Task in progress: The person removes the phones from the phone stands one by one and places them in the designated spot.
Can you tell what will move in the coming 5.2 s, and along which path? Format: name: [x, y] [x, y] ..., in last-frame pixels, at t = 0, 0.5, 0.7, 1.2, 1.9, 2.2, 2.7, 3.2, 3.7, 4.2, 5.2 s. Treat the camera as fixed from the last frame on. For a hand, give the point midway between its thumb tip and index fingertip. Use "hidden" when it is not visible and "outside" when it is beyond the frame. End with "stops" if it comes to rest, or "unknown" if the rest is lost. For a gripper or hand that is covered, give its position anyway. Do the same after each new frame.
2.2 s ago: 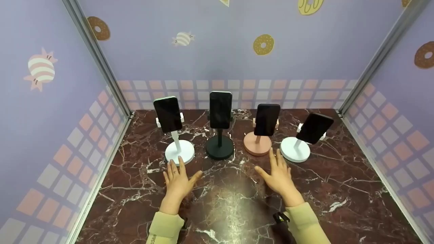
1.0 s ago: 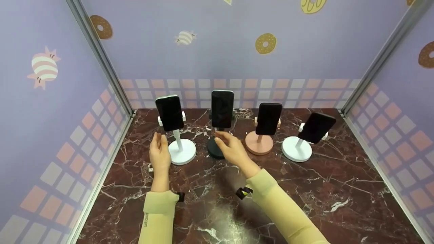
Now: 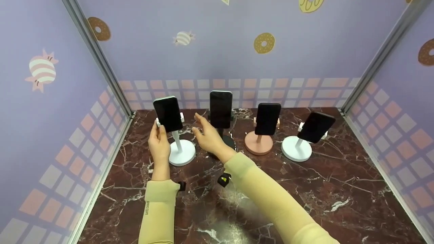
white phone stand with round base: [178, 142] [178, 142] [178, 142] [177, 144] [182, 151] [187, 156] [210, 165] [234, 162] [240, 165] stops
black-screen phone with mint green edge: [168, 115] [168, 115] [168, 115] [170, 117] [174, 122] [182, 127] [208, 136] [236, 137] [247, 141] stops
left hand: [157, 121] [156, 117] [158, 118] [158, 122] [161, 125] [168, 130] [194, 138] [221, 138] [231, 142] stops
right hand: [192, 118] [185, 117] [184, 117] [180, 117] [184, 122] [192, 127] [218, 137] [245, 138] [254, 143] [255, 144] [256, 138]

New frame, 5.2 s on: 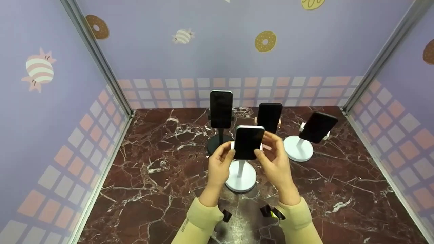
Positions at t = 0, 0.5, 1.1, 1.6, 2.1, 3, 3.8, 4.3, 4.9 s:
black-screen phone with mint green edge: [249, 143] [248, 143] [242, 139] [240, 138] [239, 138] [241, 142] stops
right hand: [257, 139] [245, 126] [229, 127] [231, 128] [235, 125] [238, 125] stops

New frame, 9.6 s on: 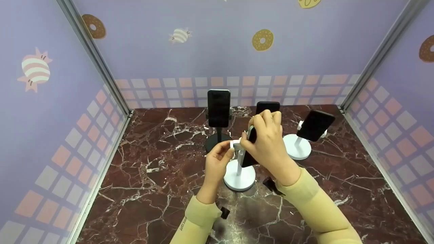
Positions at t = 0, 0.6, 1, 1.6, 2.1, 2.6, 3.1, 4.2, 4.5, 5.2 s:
black-screen phone with mint green edge: [252, 146] [258, 148] [264, 151] [274, 156] [277, 162] [277, 169] [279, 177] [274, 189] stops
left hand: [231, 143] [231, 143] [231, 143] [231, 143] [225, 143] [229, 146] [238, 149] [241, 152] stops
right hand: [246, 127] [252, 130] [259, 134] [269, 139] [271, 144] [271, 150] [270, 157] [262, 171] stops

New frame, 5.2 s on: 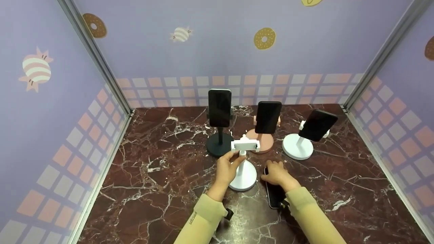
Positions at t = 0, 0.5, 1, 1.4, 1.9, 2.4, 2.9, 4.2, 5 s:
white phone stand with round base: [241, 164] [240, 164] [232, 164] [216, 162] [196, 156] [189, 148] [186, 142] stops
left hand: [242, 152] [240, 152] [231, 152] [213, 148] [192, 140] [183, 133] [180, 126] stops

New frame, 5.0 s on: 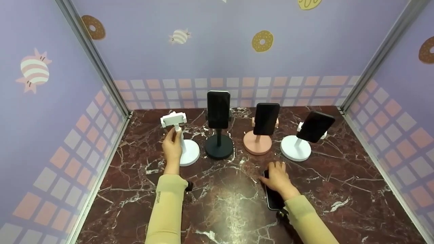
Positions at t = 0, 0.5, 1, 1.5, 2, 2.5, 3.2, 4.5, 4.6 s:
left hand: [176, 127] [176, 126] [176, 127] [175, 128] [174, 134] [188, 133] [199, 121] [203, 112] [203, 112]
right hand: [262, 171] [261, 171] [261, 170] [260, 167] [257, 162] [251, 151] [237, 130] [228, 116] [228, 115]

